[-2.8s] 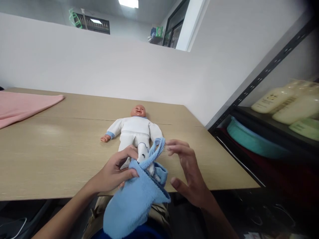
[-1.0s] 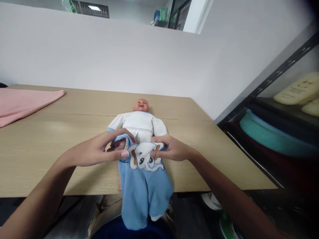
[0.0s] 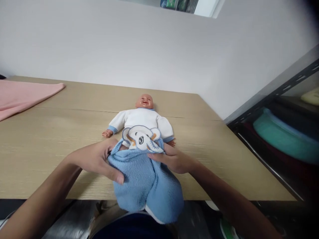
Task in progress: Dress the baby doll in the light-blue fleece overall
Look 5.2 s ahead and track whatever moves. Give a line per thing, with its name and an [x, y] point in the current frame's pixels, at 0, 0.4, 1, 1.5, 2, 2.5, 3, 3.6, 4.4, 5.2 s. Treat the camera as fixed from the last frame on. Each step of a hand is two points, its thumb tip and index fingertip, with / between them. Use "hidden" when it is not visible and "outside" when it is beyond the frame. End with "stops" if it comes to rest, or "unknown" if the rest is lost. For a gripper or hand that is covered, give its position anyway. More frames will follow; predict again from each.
light-blue fleece overall: [147, 174] [142, 164] [142, 164] [141, 166] [139, 170] [139, 153] [133, 172] [134, 172] [138, 151] [145, 162]
right hand: [143, 157]/[134, 149] [144, 167]/[132, 150] [153, 183]/[139, 170] [139, 165]/[139, 157] [140, 169]/[138, 167] [143, 153]/[142, 154] [135, 175]/[132, 169] [141, 177]/[136, 153] [142, 155]/[144, 153] [150, 163]/[153, 160]

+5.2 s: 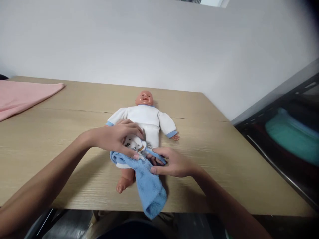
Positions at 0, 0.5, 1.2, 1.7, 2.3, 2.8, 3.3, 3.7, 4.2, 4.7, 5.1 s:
light-blue fleece overall: [142, 169] [147, 163] [153, 161] [147, 163] [149, 156] [148, 153] [150, 157] [156, 168] [156, 178] [156, 174] [154, 168]
left hand: [139, 156]/[144, 142] [148, 148]/[151, 142] [141, 164]/[152, 155] [153, 150]/[156, 150] [152, 150]/[154, 151] [144, 149]/[151, 149] [154, 160]/[153, 157] [157, 164]/[156, 159] [140, 166]/[151, 160] [147, 169]/[156, 153] [153, 165]/[158, 152]
right hand: [148, 171]/[151, 167] [155, 157]/[153, 149] [168, 146]/[158, 143] [165, 172]/[159, 169] [163, 177]/[158, 176] [166, 150]/[162, 157] [162, 148]/[160, 152] [158, 167]/[159, 154] [163, 188]/[164, 181] [165, 177]/[165, 170] [158, 174]/[164, 164]

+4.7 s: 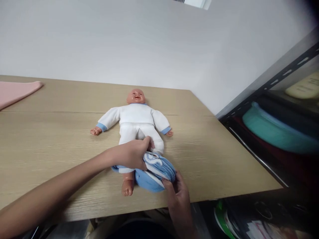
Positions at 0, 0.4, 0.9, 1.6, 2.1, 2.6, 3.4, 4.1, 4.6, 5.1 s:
light-blue fleece overall: [154, 171] [151, 166] [151, 161] [148, 157] [148, 155] [139, 148] [139, 136] [141, 139] [140, 137] [141, 141]
left hand: [145, 167]/[153, 151] [151, 164]/[155, 150] [146, 166]/[150, 151] [147, 162]/[150, 157] [155, 163]/[149, 152] [126, 141]/[127, 137] [126, 118]/[124, 121] [125, 122]/[123, 124] [125, 113]/[122, 121] [121, 119]/[119, 123]
right hand: [163, 173]/[162, 166] [156, 171]/[160, 161] [161, 164]/[163, 155] [162, 163]/[163, 156] [162, 155]/[160, 153] [156, 133]/[155, 133] [150, 116]/[153, 120] [154, 121]/[153, 123] [148, 114]/[150, 116] [156, 119]/[156, 123]

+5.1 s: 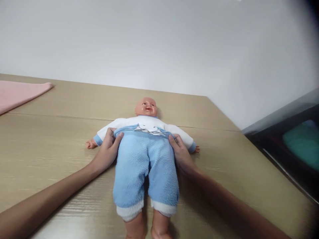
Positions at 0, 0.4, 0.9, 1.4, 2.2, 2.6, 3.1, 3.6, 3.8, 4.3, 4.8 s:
light-blue fleece overall: [147, 161] [146, 160] [148, 158] [150, 159] [148, 157] [147, 158] [146, 163] [144, 164] [145, 165] [143, 161] [141, 154]
left hand: [124, 131]/[122, 134] [125, 138]/[124, 140] [125, 136]/[126, 141] [131, 141]/[129, 144] [123, 129]/[127, 132] [120, 128]/[128, 129] [124, 132]/[123, 137] [124, 130]/[119, 139] [121, 132]/[119, 135] [118, 130]/[116, 134] [116, 135]/[117, 137]
right hand: [168, 134]/[166, 138] [164, 141]/[166, 144] [169, 134]/[161, 141] [171, 134]/[163, 141] [172, 134]/[168, 134] [171, 135]/[167, 135] [167, 140]/[168, 144] [165, 137]/[165, 141] [166, 140]/[167, 140] [138, 115]/[137, 115] unknown

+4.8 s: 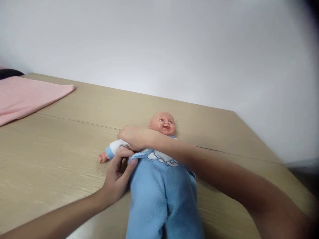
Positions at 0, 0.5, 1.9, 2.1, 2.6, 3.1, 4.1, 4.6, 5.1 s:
light-blue fleece overall: [163, 190] [164, 198] [163, 189] [163, 188] [165, 187] [165, 186] [165, 197] [165, 200] [167, 205]
left hand: [134, 158]/[135, 160] [131, 174]/[132, 173] [140, 132]/[136, 133] [145, 134]/[143, 135] [149, 135]/[148, 137] [148, 144]/[142, 139] [184, 151]/[178, 143] [202, 159]/[196, 155] [205, 167]/[202, 164]

